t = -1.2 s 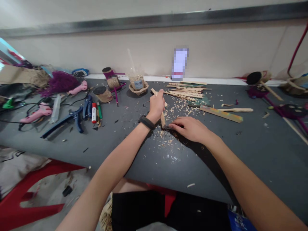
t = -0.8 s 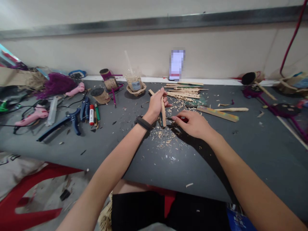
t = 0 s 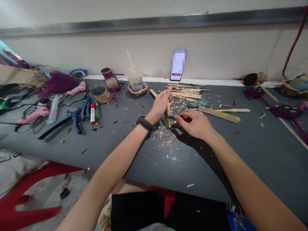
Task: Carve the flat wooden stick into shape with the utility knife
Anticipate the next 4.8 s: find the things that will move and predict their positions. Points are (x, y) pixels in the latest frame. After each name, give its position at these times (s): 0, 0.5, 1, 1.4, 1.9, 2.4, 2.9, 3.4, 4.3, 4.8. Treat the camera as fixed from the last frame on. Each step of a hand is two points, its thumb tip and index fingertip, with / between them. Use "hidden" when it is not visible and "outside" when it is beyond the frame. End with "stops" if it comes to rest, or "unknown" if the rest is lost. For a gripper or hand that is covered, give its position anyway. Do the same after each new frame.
flat wooden stick with green paint: (167, 113) (168, 115) (168, 114) (165, 113) (165, 116) (164, 116) (164, 114) (167, 115) (167, 109) (171, 102)
red and black utility knife: (182, 118) (184, 118) (182, 126) (182, 120) (181, 119) (177, 120) (180, 119) (181, 117) (179, 119) (184, 116)
left hand: (173, 84)/(169, 98) (176, 85)/(172, 98) (172, 83)/(169, 97) (171, 82)/(167, 97) (177, 86)/(170, 98) (176, 86)/(170, 98) (173, 84)/(168, 97) (181, 86)/(173, 102) (173, 82)/(171, 99) (162, 77)/(169, 88)
right hand: (175, 117)/(176, 123) (175, 116)/(178, 124) (173, 126)/(175, 131) (174, 120)/(172, 123) (174, 119)/(175, 121) (170, 121)/(172, 124) (174, 118)/(174, 120) (175, 113)/(180, 125) (175, 111)/(180, 123) (174, 117)/(176, 112)

